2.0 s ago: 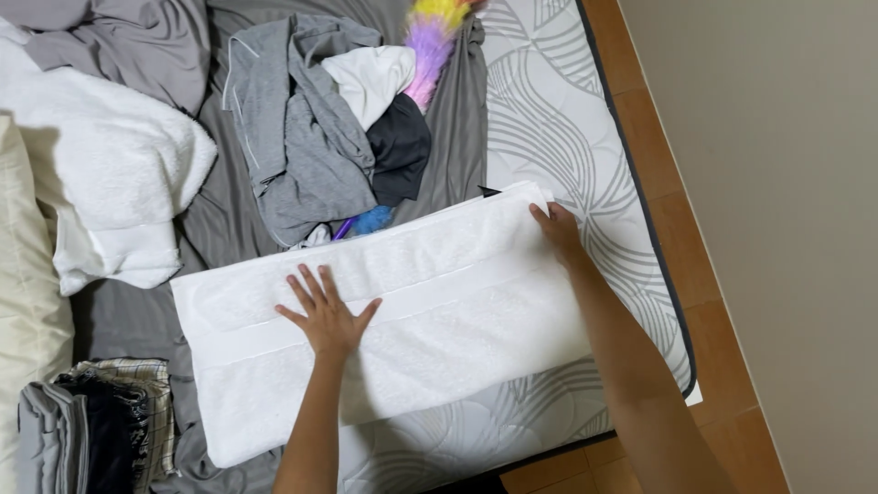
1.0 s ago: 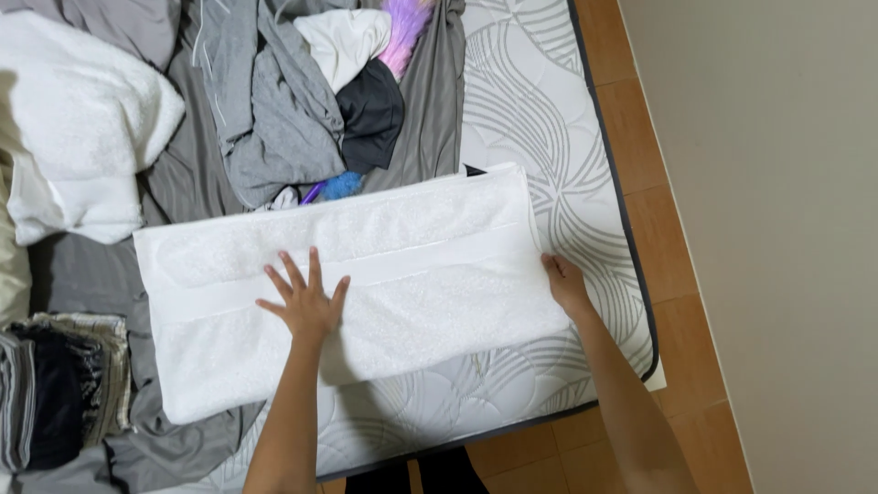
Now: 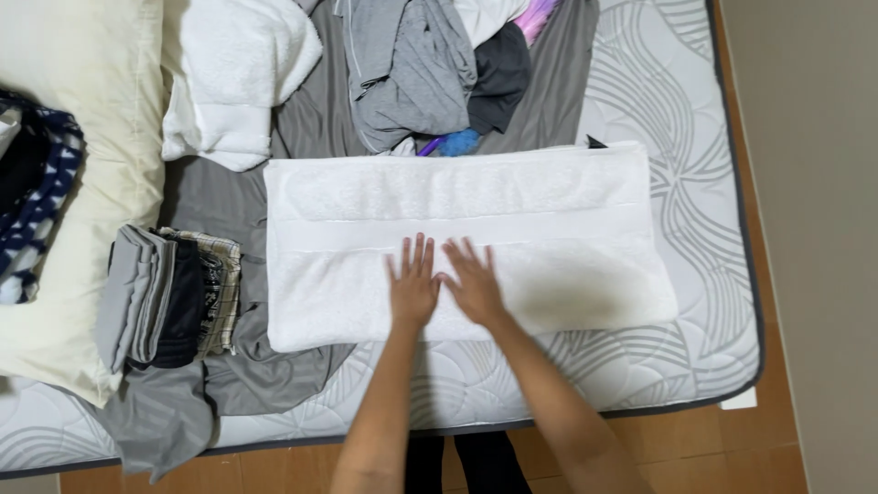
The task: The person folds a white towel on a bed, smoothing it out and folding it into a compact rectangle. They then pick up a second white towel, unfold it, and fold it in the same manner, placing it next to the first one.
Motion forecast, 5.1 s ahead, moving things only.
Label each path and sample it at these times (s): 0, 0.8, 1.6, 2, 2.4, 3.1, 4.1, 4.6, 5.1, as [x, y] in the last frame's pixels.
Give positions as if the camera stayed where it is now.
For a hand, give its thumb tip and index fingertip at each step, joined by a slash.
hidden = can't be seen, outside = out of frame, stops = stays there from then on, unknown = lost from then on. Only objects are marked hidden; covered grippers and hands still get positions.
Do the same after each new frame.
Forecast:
white towel: [464, 244] [457, 233] [457, 237] [432, 247] [337, 255] [342, 257] [342, 255] [358, 251] [365, 261]
left hand: [438, 274]/[422, 239] [313, 300]/[273, 306] [466, 316]/[460, 278] [443, 318]/[443, 303] [223, 309]/[269, 300] [284, 278]/[279, 266] [269, 274]/[261, 257] [291, 284]/[263, 283] [307, 293]/[288, 309]
right hand: [443, 276]/[447, 244] [625, 274]/[667, 292] [625, 288]/[626, 283] [561, 248]/[578, 235] [287, 349]/[249, 326] [310, 347]/[268, 339] [455, 337]/[407, 313] [445, 328]/[462, 300] [463, 331]/[460, 308]

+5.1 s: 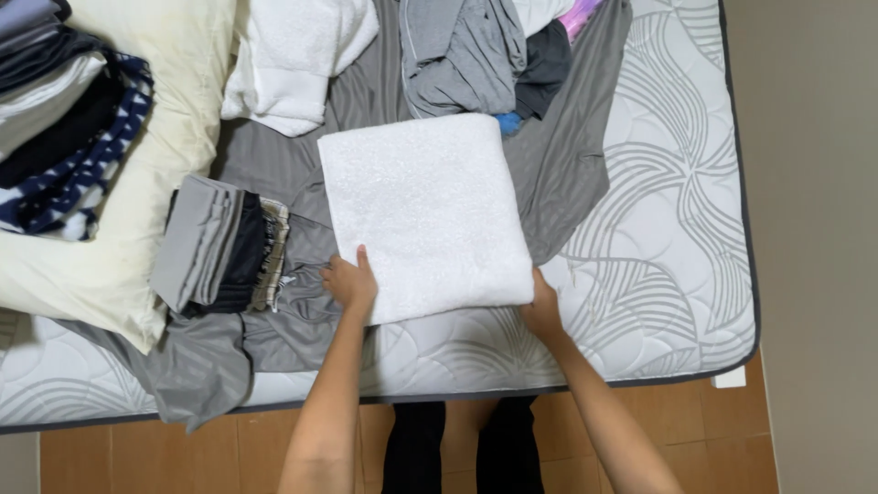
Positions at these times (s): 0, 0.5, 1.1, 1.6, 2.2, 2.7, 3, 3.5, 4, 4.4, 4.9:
white towel: [427, 217] [525, 248] [549, 248] [548, 255] [544, 251] [539, 251] [542, 249] [545, 242] [524, 215] [543, 200] [557, 197]
left hand: [364, 246]/[340, 262] [462, 271]/[445, 276] [531, 251]/[525, 218] [564, 252]/[535, 206] [566, 258]/[530, 208] [476, 282]/[482, 255] [449, 289]/[468, 258] [449, 275]/[485, 254] [456, 247]/[457, 238] [488, 223]/[454, 199] [477, 199]/[469, 184]
right hand: [519, 286]/[518, 264] [631, 342]/[619, 313] [575, 246]/[580, 212] [565, 227]/[579, 181] [582, 283]/[594, 250] [627, 296]/[623, 275] [643, 277]/[646, 254] [622, 271]/[604, 248] [599, 231]/[601, 218] [611, 220]/[608, 218] [622, 219]/[646, 177]

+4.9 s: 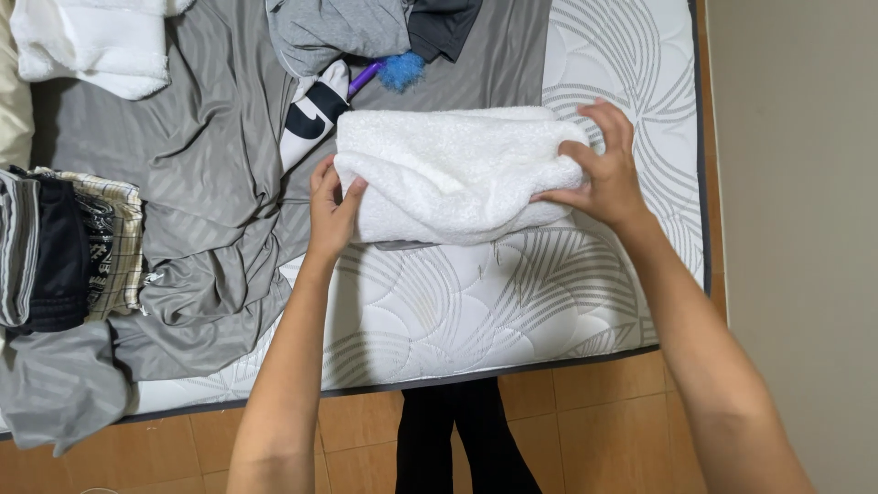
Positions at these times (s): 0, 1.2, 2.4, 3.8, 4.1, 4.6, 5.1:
white towel: [457, 174] [441, 168] [436, 175] [415, 251] [342, 268] [330, 285] [596, 257]
left hand: [361, 179]/[354, 161] [350, 130]/[341, 147] [341, 137]/[341, 156] [359, 261]/[405, 239] [257, 267]/[328, 236] [282, 282]/[289, 252] [589, 305]/[540, 203]
right hand: [537, 199]/[561, 145] [529, 121]/[540, 115] [477, 174]/[508, 128] [443, 235]/[453, 241] [375, 264]/[381, 244] [360, 295]/[361, 276] [625, 275]/[609, 268]

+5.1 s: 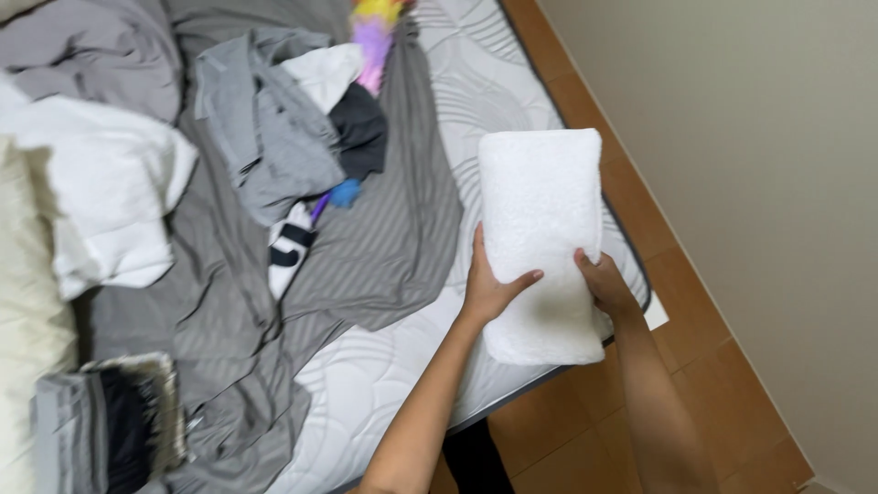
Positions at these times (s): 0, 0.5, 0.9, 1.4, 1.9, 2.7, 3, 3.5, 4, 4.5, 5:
white towel: [542, 244] [522, 251] [534, 237] [554, 284] stops
white towel: [99, 185] [99, 185] [99, 185] [99, 185] [67, 178] [14, 403] [114, 439] outside outside outside outside
left hand: [542, 279]/[482, 223] [542, 289]/[500, 232] [524, 283]/[494, 225] [262, 305]/[214, 274] [120, 319]/[90, 299] [190, 322]/[89, 284] [349, 354]/[334, 320] [421, 369]/[413, 352] [380, 448]/[364, 421] [258, 374]/[243, 366] [253, 441]/[221, 446]
right hand: [575, 249]/[567, 250] [549, 252]/[549, 256] [550, 232]/[571, 202] [302, 270]/[295, 269] [196, 246]/[211, 243] [194, 276]/[190, 277] [372, 268]/[359, 270] [418, 422]/[365, 365] outside [437, 392]/[439, 319] [387, 473]/[353, 461]

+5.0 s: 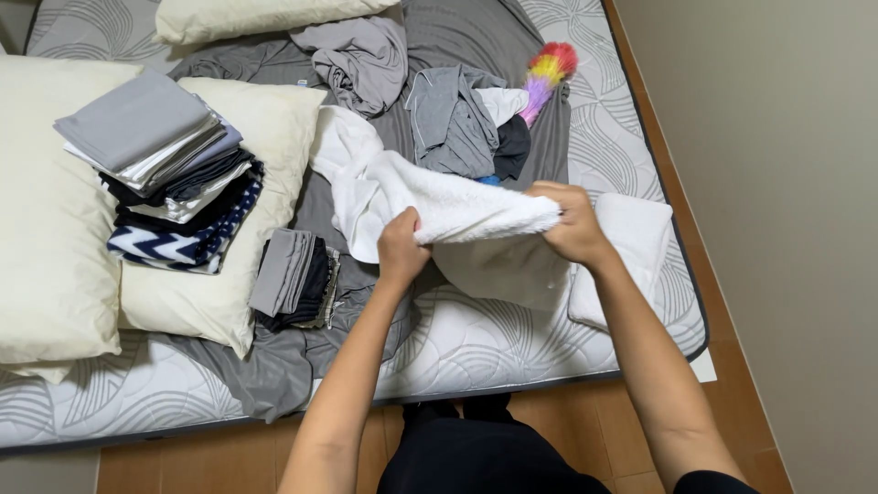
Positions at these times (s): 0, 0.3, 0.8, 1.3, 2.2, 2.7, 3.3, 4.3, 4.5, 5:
white towel: [439, 217] [507, 224] [499, 261] [487, 96] [439, 203] [438, 206] [406, 206] [434, 259] [434, 268] [441, 260]
left hand: [427, 238]/[416, 227] [385, 265]/[386, 241] [412, 225]/[422, 223] [408, 121]/[387, 72] [409, 222]/[412, 215] [368, 259]/[366, 247] [410, 243]/[388, 246] [476, 322]/[499, 293] [453, 236]/[444, 243] [414, 257]/[412, 258]
right hand: [536, 221]/[522, 207] [669, 173]/[656, 158] [585, 209]/[578, 196] [604, 177]/[656, 166] [563, 276]/[560, 246] [672, 192]/[670, 187] [460, 276]/[458, 269] [499, 248]/[498, 243] [479, 275]/[465, 256] [457, 322]/[438, 313]

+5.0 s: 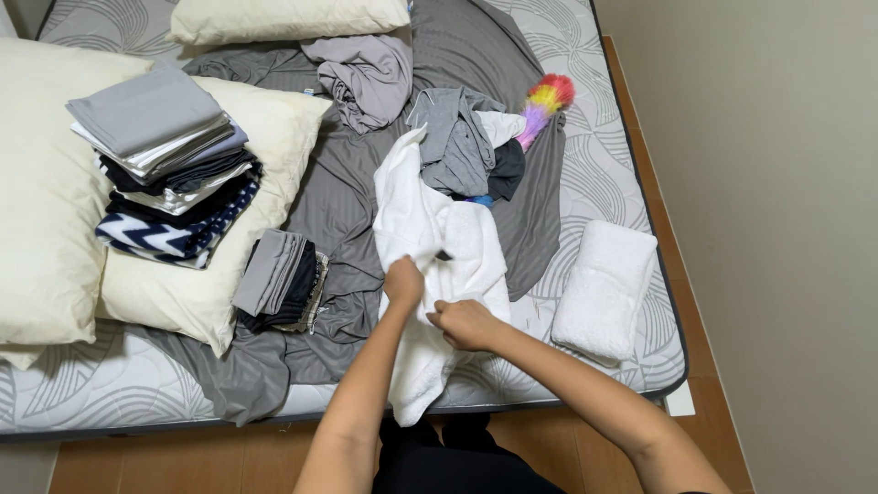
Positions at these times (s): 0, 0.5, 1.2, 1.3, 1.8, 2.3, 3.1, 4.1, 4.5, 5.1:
white towel: [439, 268] [429, 272] [424, 269] [424, 272] [425, 278] [457, 245] [484, 275] [493, 208] [464, 279] [524, 72]
left hand: [411, 266]/[409, 267] [313, 110]/[321, 104] [483, 236]/[489, 218] [482, 239]/[490, 219] [471, 252]/[482, 233] [421, 281]/[420, 257] [325, 326]/[316, 316] [266, 210]/[261, 198] [333, 280]/[341, 296] [128, 18]/[158, 32]
right hand: [451, 331]/[432, 321] [570, 238]/[557, 224] [511, 236]/[502, 225] [510, 229]/[505, 219] [497, 241]/[487, 231] [575, 176]/[577, 162] [655, 246]/[664, 246] [717, 228]/[723, 212] [616, 289]/[619, 281] outside

